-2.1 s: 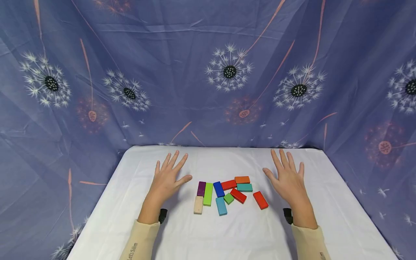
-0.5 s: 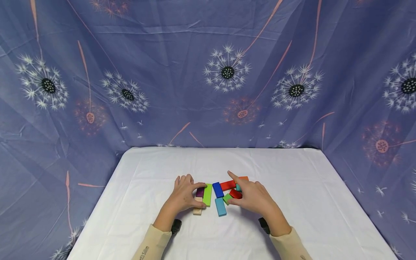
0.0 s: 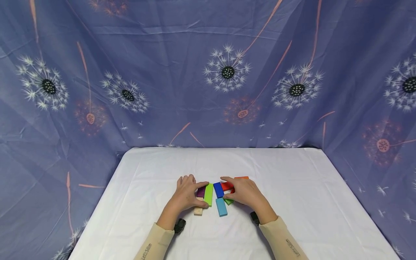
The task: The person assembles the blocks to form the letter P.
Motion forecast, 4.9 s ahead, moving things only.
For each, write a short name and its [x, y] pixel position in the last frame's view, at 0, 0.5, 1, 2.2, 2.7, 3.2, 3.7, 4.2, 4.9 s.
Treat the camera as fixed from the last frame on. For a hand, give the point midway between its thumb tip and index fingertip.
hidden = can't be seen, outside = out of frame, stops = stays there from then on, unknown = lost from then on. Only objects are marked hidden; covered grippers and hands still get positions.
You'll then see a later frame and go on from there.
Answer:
dark blue block: [219, 190] [219, 190] [218, 189] [219, 188] [216, 181] [212, 175] stops
right hand: [222, 190] [220, 191] [220, 190] [220, 190] [218, 181] [213, 176] [210, 178] [212, 177] [223, 209]

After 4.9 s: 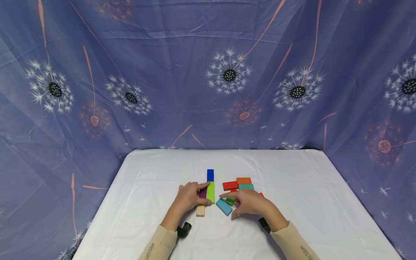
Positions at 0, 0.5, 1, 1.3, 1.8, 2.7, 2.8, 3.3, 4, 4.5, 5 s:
long lime green block: [211, 193] [210, 188] [210, 185] [209, 183] stops
dark blue block: [211, 176] [210, 170] [210, 169] [210, 167] stops
light blue block: [224, 207] [224, 207] [224, 208] [224, 194] [219, 164] [212, 152] [212, 152] [209, 155] stops
left hand: [211, 195] [210, 190] [210, 186] [210, 184] [209, 181] [209, 181] [209, 182] stops
right hand: [226, 210] [225, 210] [227, 210] [226, 195] [221, 166] [214, 154] [214, 154] [211, 156] [213, 155] [212, 187] [206, 202]

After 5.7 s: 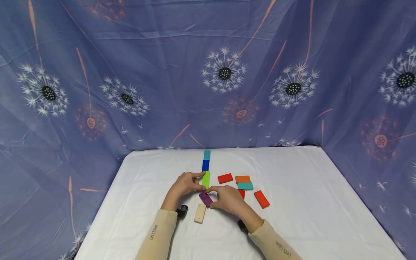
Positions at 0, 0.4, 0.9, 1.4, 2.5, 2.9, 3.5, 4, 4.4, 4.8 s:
plain wooden block: [200, 213] [200, 213] [200, 213] [200, 213] [200, 213] [198, 214] [204, 220] stops
right hand: [208, 203] [207, 202] [208, 203] [209, 205] [200, 215] [200, 218] [206, 223] stops

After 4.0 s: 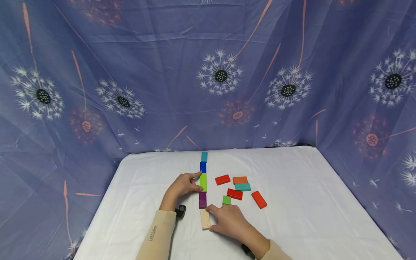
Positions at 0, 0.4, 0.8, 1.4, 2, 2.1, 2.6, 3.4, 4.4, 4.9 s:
red block: [223, 180] [223, 180] [223, 180] [223, 180] [222, 180] [222, 180] [222, 179] [221, 164] [215, 153] [214, 156]
right hand: [208, 224] [207, 223] [205, 224] [227, 180] [228, 180] [228, 181] [228, 180] [226, 165] [220, 155] [220, 157]

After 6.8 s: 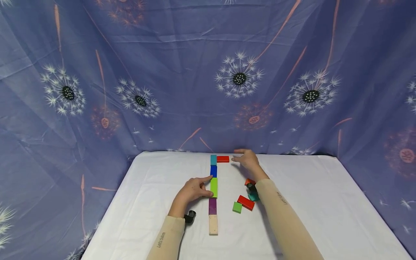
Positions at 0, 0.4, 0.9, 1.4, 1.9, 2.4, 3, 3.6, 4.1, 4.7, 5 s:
orange block: [250, 181] [250, 181] [250, 181] [250, 181] [250, 181] [254, 185] [254, 185] [254, 183] [253, 179] [251, 165] [248, 161]
right hand: [233, 156] [243, 154] [257, 162] [261, 174] [259, 181] [258, 186] [258, 187] [259, 185] [259, 181] [256, 167] [252, 162]

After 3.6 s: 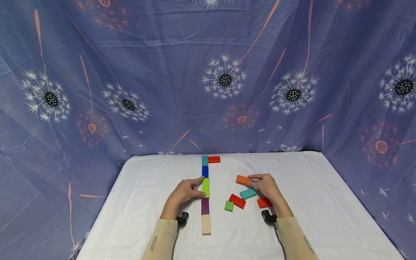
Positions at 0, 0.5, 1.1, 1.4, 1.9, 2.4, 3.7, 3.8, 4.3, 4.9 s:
orange block: [244, 181] [243, 177] [241, 164] [237, 160] [233, 158] [230, 161] [225, 160] stops
right hand: [249, 183] [249, 179] [246, 165] [242, 161] [238, 158] [234, 161] [229, 160] [230, 159] [241, 157] [245, 181]

